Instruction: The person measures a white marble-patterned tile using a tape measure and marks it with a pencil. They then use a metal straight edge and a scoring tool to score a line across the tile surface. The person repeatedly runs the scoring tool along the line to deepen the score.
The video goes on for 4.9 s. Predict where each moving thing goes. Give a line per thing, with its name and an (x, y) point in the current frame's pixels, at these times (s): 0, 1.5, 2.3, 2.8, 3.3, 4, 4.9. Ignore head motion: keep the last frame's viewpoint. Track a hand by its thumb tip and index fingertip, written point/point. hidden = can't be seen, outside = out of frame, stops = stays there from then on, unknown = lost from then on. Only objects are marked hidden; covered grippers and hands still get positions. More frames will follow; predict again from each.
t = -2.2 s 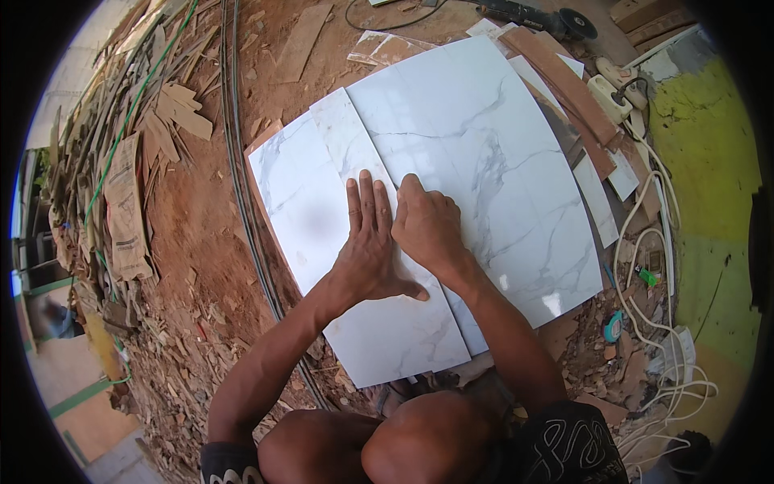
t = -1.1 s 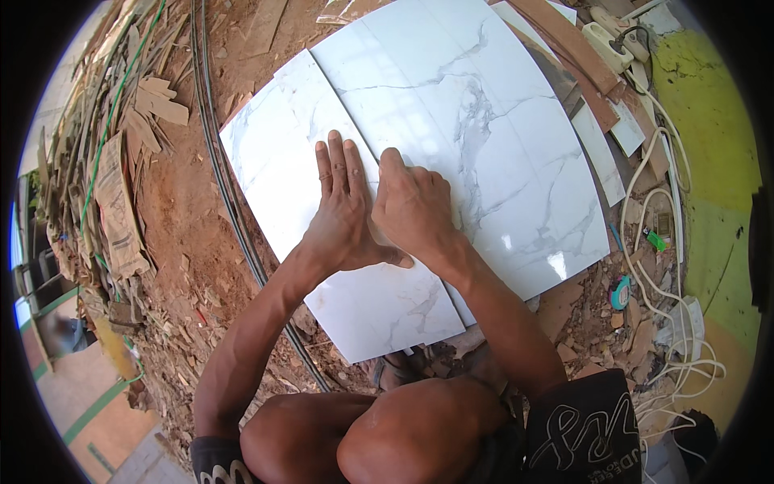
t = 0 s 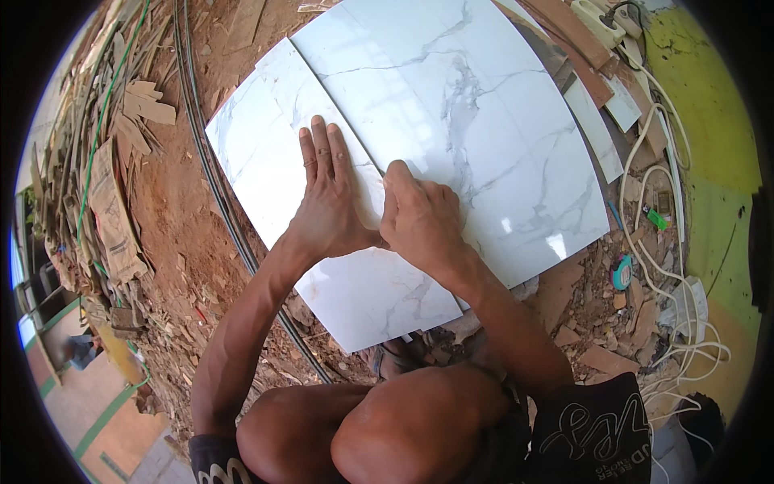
small thin metal scoring tool: (383, 180) (449, 287) (441, 270) (388, 181) (373, 156) (316, 64) (313, 59)
left hand: (392, 242)/(327, 130) (396, 247)/(328, 127) (400, 246)/(329, 129) (402, 249)/(328, 134) stops
right hand: (393, 189)/(399, 197) (459, 295)/(461, 297) (448, 277)/(448, 278) (396, 186)/(402, 192) (379, 156)/(386, 164) (320, 71)/(325, 69) (321, 63)/(325, 62)

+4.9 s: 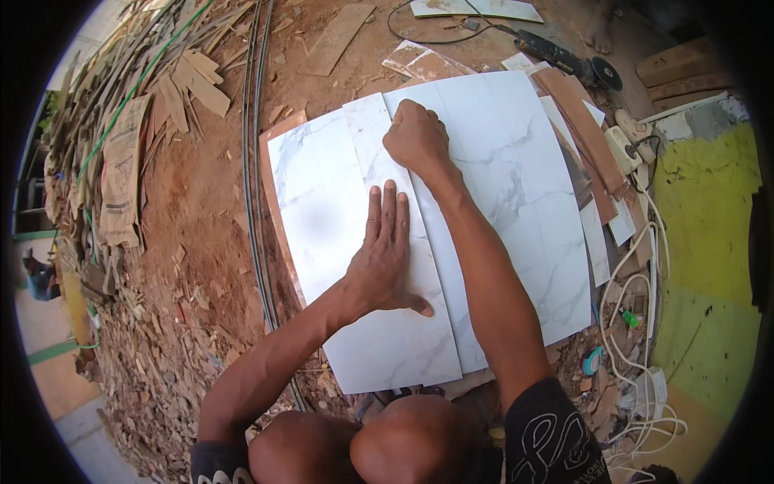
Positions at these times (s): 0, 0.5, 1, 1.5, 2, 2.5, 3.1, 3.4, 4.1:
small thin metal scoring tool: (393, 120) (445, 290) (385, 120) (436, 121) hidden (738, 197) hidden hidden hidden
left hand: (427, 314)/(398, 200) (427, 311)/(397, 196) (422, 312)/(393, 196) (427, 293)/(400, 192) (536, 213)/(491, 149) unknown
right hand: (399, 127)/(402, 126) (447, 290)/(451, 297) (387, 128)/(393, 124) (433, 121)/(438, 118) unknown

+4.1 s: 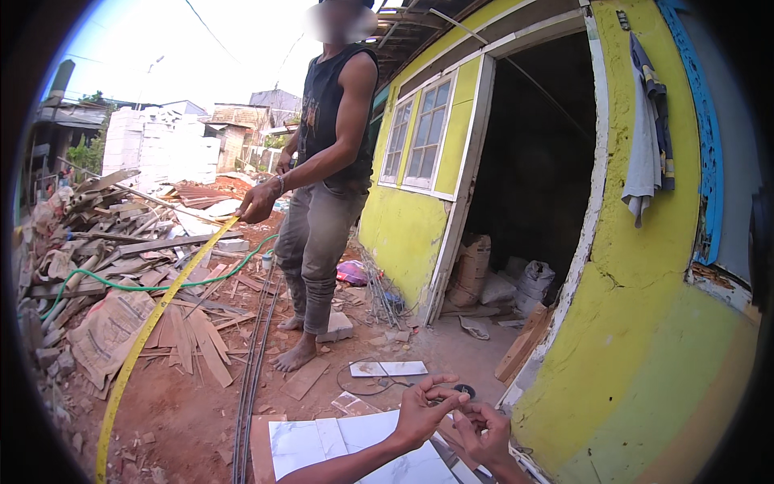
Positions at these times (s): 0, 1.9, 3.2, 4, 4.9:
small thin metal scoring tool: (466, 403) (484, 413) (483, 408) stops
left hand: (461, 396)/(455, 377) (481, 411)/(480, 409) (481, 405)/(479, 405) (482, 410)/(479, 398) (476, 402)/(476, 400)
right hand: (456, 416)/(462, 407) (485, 421)/(481, 425) (481, 417)/(483, 411) (473, 427)/(488, 401) (478, 421)/(485, 408)

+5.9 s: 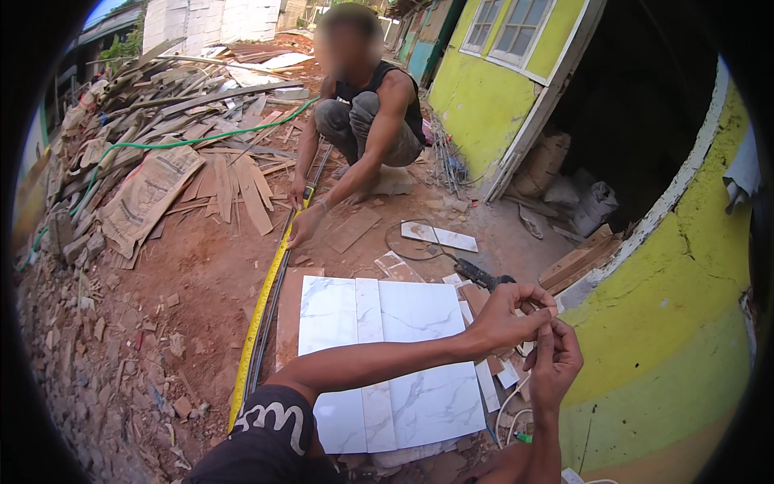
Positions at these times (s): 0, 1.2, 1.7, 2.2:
small thin metal scoring tool: (553, 316) (534, 321) (547, 306) hidden
left hand: (553, 311)/(549, 310) (524, 266)/(521, 255) (563, 312)/(550, 288) (590, 341)/(573, 306)
right hand: (547, 326)/(541, 320) (532, 322)/(532, 309) (536, 313)/(543, 299) (544, 334)/(547, 317)

